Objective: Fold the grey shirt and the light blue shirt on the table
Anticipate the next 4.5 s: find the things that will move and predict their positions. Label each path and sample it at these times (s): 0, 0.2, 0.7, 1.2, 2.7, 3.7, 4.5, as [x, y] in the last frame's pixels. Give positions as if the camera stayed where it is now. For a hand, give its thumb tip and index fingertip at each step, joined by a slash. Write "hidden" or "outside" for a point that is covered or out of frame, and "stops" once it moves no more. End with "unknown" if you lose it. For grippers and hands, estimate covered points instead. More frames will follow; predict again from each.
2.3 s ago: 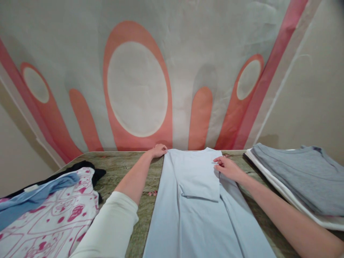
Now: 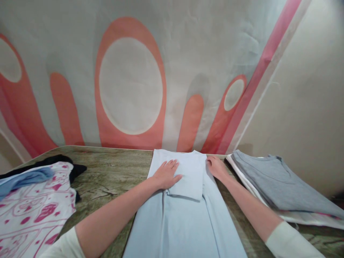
light blue shirt: [183, 209] [185, 212] [185, 212] [184, 213] [183, 213] outside outside
left hand: [182, 177]/[181, 165] [182, 177]/[180, 165] [163, 160]/[165, 156] [163, 161]/[160, 154] [161, 157]/[159, 149] [175, 187]/[172, 174] [179, 249]/[180, 217]
right hand: [208, 161]/[206, 159] [206, 164]/[204, 161] [201, 162]/[201, 157] [177, 173]/[176, 163] [182, 172]/[184, 162] [191, 182]/[190, 170] outside/[212, 250]

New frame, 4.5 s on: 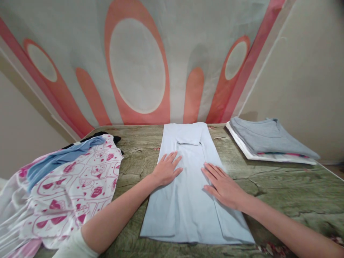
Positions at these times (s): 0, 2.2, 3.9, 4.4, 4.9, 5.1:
light blue shirt: [191, 185] [189, 171] [189, 143] [191, 123] [182, 167] [183, 164]
left hand: [182, 168]/[183, 157] [162, 212]/[174, 213] [171, 121]/[173, 123] [167, 108]/[171, 105] [160, 161]/[167, 156] [174, 157]/[175, 146]

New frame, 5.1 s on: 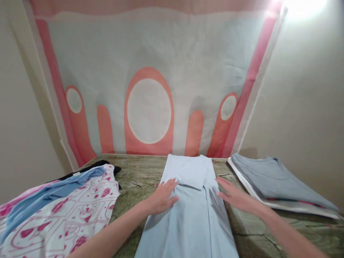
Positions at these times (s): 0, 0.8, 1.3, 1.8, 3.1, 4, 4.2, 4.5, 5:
light blue shirt: [188, 208] [194, 211] [195, 207] [194, 210] [189, 218] [189, 218] [190, 218] [188, 215] [187, 218]
left hand: [178, 198]/[179, 183] [195, 188]/[193, 175] [192, 170]/[191, 171] [145, 167]/[143, 166] [182, 168]/[178, 161] [180, 163]/[178, 163] [180, 158]/[179, 157] [177, 157]/[175, 156] [180, 162]/[174, 159]
right hand: [218, 193]/[215, 181] [206, 184]/[206, 173] [202, 181]/[204, 168] [202, 184]/[201, 174] [221, 251]/[214, 237] outside/[222, 245] [240, 253]/[226, 244] [233, 252]/[223, 245] [222, 249]/[216, 246]

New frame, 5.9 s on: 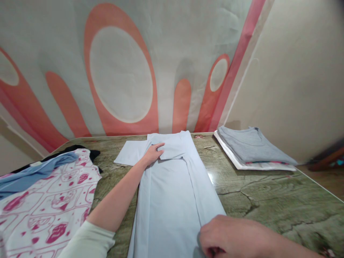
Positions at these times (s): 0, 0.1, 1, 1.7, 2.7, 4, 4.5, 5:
light blue shirt: [175, 192] [174, 192] [175, 190] [177, 180] [176, 181] [176, 180] [176, 178] [173, 177]
left hand: [164, 151]/[164, 144] [164, 151]/[164, 143] [182, 162]/[188, 160] [185, 162]/[185, 163] [184, 160]/[184, 159] [168, 158]/[165, 147] [161, 159]/[166, 156] [169, 159]/[167, 156]
right hand: [218, 257]/outside outside [198, 193]/[193, 176] [189, 153]/[187, 147] [188, 136]/[190, 132] [186, 150]/[182, 147] stops

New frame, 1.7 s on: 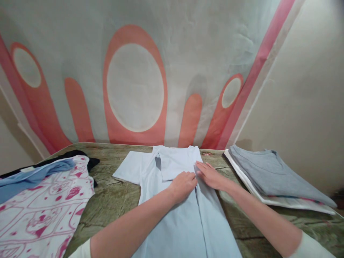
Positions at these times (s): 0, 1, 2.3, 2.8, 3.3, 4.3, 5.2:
light blue shirt: [182, 206] [180, 207] [181, 206] [180, 204] [178, 202] [178, 203] [177, 212]
left hand: [193, 185]/[192, 186] [192, 182]/[192, 181] [174, 177]/[171, 163] [165, 177]/[172, 175] [175, 179]/[172, 175] unknown
right hand: [198, 174]/[195, 166] [196, 153]/[198, 148] [194, 170]/[190, 165] [193, 169]/[189, 165] [194, 167]/[191, 162] [193, 154]/[195, 150] [195, 182]/[194, 169]

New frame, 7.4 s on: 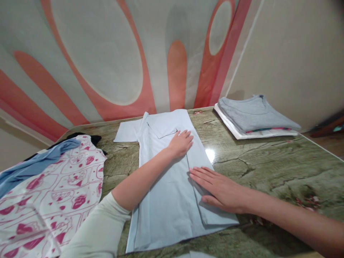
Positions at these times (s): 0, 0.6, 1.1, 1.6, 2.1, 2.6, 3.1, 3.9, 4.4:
light blue shirt: [173, 179] [174, 175] [176, 172] [175, 170] [172, 159] [170, 158] [167, 156] [173, 154] [171, 155]
left hand: [192, 143]/[193, 138] [195, 151]/[195, 141] [196, 151]/[194, 140] [193, 153]/[193, 143] [122, 135]/[113, 134] [111, 129]/[109, 129] [115, 107]/[116, 109] [170, 120]/[172, 120] [151, 137]/[144, 129]
right hand: [203, 203]/[189, 179] [188, 154]/[180, 143] [186, 124]/[186, 119] [181, 124]/[184, 118] [174, 119]/[177, 114] [175, 121]/[178, 115] [153, 134]/[153, 127] unknown

